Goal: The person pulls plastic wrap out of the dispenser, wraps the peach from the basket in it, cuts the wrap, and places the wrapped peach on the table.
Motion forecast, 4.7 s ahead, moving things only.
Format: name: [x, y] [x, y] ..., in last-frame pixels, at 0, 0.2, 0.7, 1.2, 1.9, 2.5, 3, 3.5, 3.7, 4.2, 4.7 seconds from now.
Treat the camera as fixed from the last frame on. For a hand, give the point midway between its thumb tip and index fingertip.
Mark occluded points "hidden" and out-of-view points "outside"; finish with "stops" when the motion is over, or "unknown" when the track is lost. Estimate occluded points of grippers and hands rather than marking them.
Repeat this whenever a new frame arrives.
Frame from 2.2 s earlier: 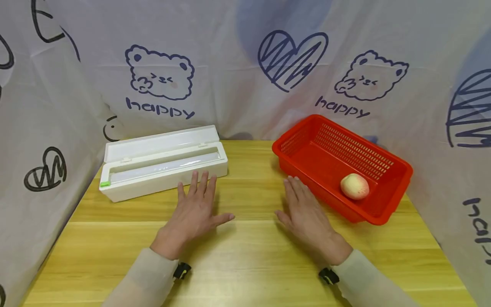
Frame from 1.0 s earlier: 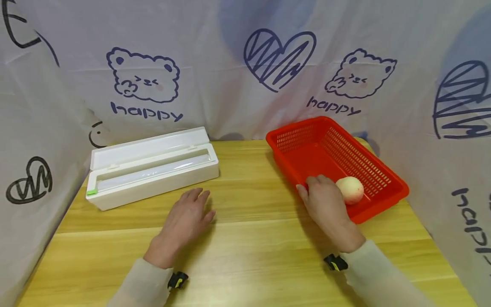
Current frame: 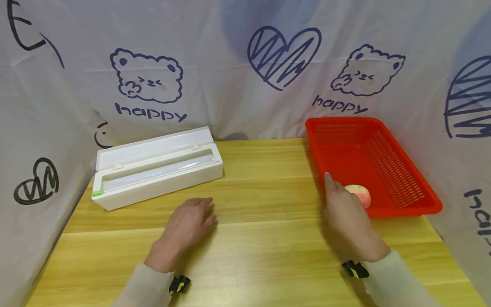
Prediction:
peach: [357, 197] [369, 193] [390, 191] stops
white plastic wrap dispenser: [158, 171] [158, 171] [158, 171] [158, 171] [158, 168] [162, 168] [184, 167] [226, 163] [235, 161] [242, 155] [244, 151]
left hand: [213, 204] [210, 203] [196, 199] [156, 182] [121, 177] [125, 178] [145, 175] [183, 168] [190, 165] [198, 159] [200, 156]
right hand: [324, 185] [328, 180] [325, 176] [280, 168] [221, 162] [218, 166] [236, 165] [272, 163] [280, 163] [285, 160] [286, 157]

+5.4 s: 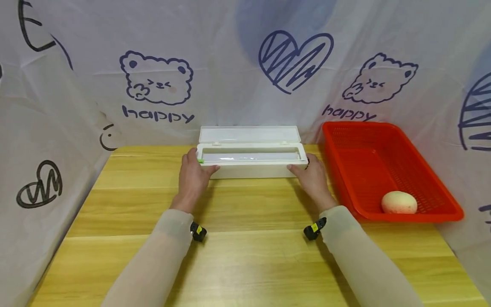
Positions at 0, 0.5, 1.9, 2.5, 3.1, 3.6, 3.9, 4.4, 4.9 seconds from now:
clear plastic wrap sheet: hidden hidden [252, 156] [251, 155] [251, 148] [253, 140] [255, 137] [258, 130] [260, 120]
left hand: [208, 157] [206, 156] [211, 150] [211, 149] [208, 140] [208, 125] [206, 118] [203, 104] [197, 87]
right hand: [294, 160] [294, 159] [291, 151] [289, 152] [291, 137] [299, 124] [305, 116] [315, 101] [329, 82]

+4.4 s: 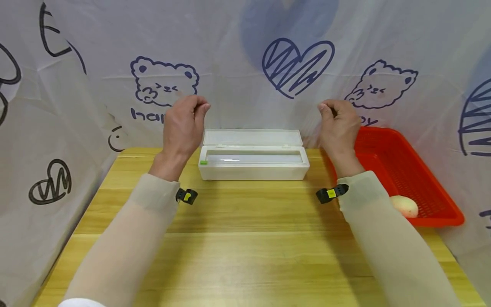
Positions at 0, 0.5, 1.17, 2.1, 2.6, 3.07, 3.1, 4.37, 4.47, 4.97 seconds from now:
clear plastic wrap sheet: [261, 132] [263, 123] [267, 114] [265, 213] [261, 241] [259, 239] [259, 239] [256, 239] stops
left hand: [208, 107] [204, 91] [186, 80] [151, 265] outside outside outside outside outside [209, 276]
right hand: [316, 105] [330, 87] [363, 78] [391, 241] outside outside outside [320, 296] [312, 285] [301, 271]

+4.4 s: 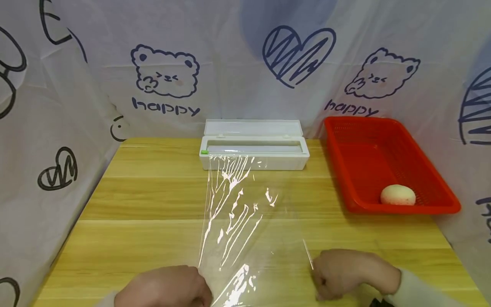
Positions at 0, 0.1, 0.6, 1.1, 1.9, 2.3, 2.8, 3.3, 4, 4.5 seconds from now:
left hand: [196, 301] [199, 291] [210, 262] [212, 265] [218, 209] [217, 208] [215, 207] [215, 213] [220, 252] [219, 257]
right hand: [317, 280] [310, 270] [299, 258] [311, 268] [285, 206] [287, 207] [286, 203] [288, 204] [324, 175] [375, 169]

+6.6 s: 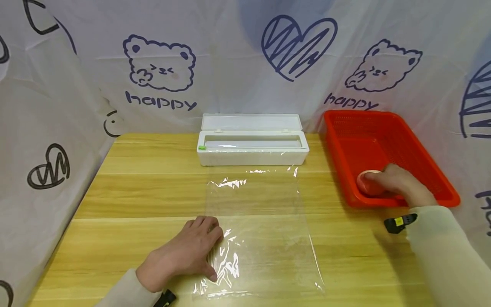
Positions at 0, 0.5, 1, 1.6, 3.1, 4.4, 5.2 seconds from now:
peach: hidden [379, 181] [379, 178] [350, 153] [254, 263] [255, 265] [255, 256]
left hand: [218, 255] [219, 255] [219, 255] [218, 258] [223, 263] [234, 287] [235, 260]

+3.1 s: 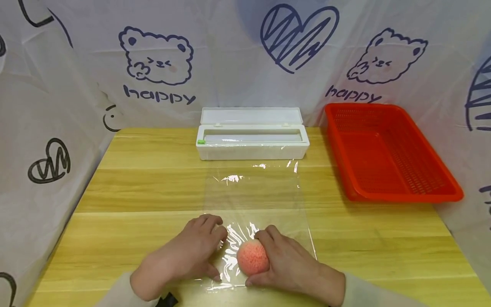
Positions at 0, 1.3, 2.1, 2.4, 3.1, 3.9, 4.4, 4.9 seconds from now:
peach: [252, 258] [253, 259] [253, 250] [253, 243] [252, 235] [253, 232] [252, 229] [252, 227]
clear plastic wrap sheet: [255, 213] [256, 214] [255, 209] [255, 204] [253, 196] [254, 197] [254, 195] [256, 193]
left hand: [222, 257] [232, 280] [233, 254] [230, 235] [250, 231] [248, 226] [248, 222] [248, 217]
right hand: [249, 256] [255, 265] [252, 242] [252, 235] [252, 228] [282, 225] [283, 222] [286, 207]

